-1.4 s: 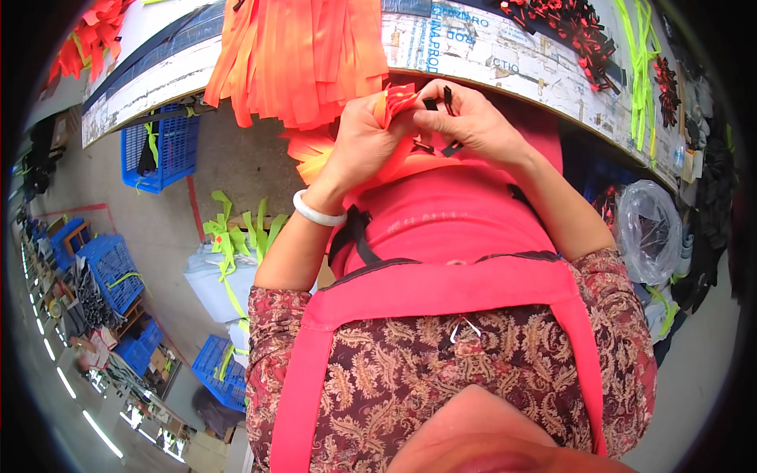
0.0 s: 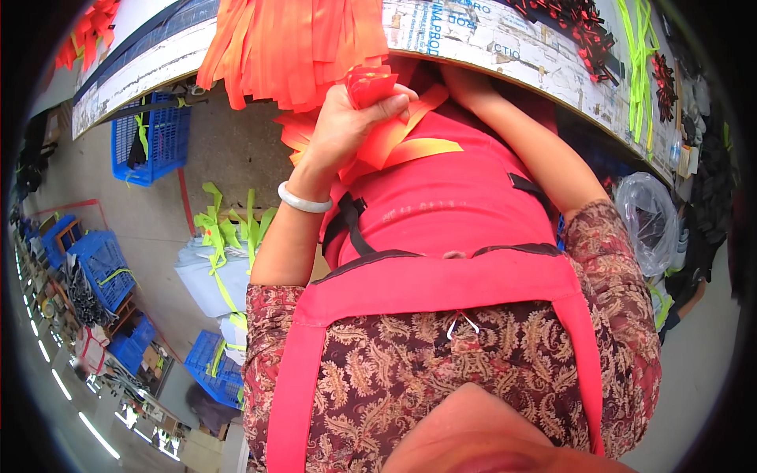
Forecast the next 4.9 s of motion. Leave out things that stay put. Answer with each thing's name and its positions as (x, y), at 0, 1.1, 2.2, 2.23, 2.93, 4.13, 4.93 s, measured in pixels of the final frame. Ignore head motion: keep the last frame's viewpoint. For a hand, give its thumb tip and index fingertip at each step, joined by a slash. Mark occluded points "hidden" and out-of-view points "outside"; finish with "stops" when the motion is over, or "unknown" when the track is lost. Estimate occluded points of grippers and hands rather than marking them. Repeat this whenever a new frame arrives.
bundle of orange straps: (370, 88) (393, 95) (346, 70) (346, 70) (355, 81) (379, 107) (382, 113)
bunch of black pull tabs: hidden (466, 110) (475, 74) (474, 77) (453, 94) (452, 118) (446, 123)
single black pull tab: hidden hidden (414, 121) (413, 122) (411, 143) (406, 135) (403, 143)
single orange strap: hidden hidden (420, 89) (419, 90) (409, 112) (425, 105) (417, 113)
left hand: (405, 100)/(412, 97) (425, 103)/(430, 100) (386, 77)/(388, 70) (388, 79)/(390, 72) (398, 100)/(398, 100) (417, 111)/(422, 103) (414, 117)/(417, 112)
right hand: (439, 49)/(435, 40) (444, 92)/(436, 99) (437, 66)/(431, 71) (435, 71)/(430, 75) (419, 108)/(425, 112) (419, 120)/(423, 98) (413, 125)/(417, 104)

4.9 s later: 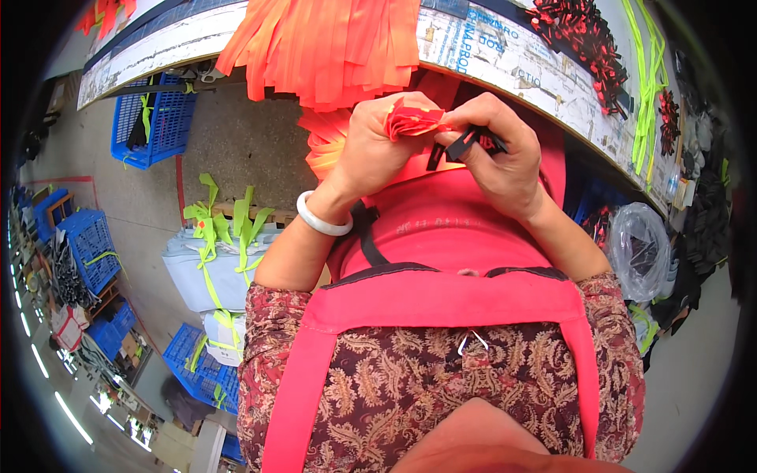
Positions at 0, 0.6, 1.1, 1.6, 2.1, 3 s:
bundle of orange straps: (410, 122) (419, 116) (403, 96) (304, 93) (355, 79) (381, 79)
bunch of black pull tabs: (475, 141) (485, 133) (477, 124) (464, 85) (449, 45) (470, 106)
single black pull tab: (435, 155) (439, 156) (427, 136) outside outside hidden
single orange strap: (442, 127) (452, 120) (439, 112) (349, 5) (404, 26) (404, 26)
left hand: (442, 130)/(445, 126) (444, 124)/(448, 122) (438, 115)/(438, 108) (343, 73)/(348, 69) (397, 90)/(401, 81) (423, 99)/(422, 90)
right hand: (442, 138)/(449, 118) (448, 129)/(454, 117) (441, 131)/(441, 120) outside (403, 53)/(400, 44) (439, 97)/(440, 97)

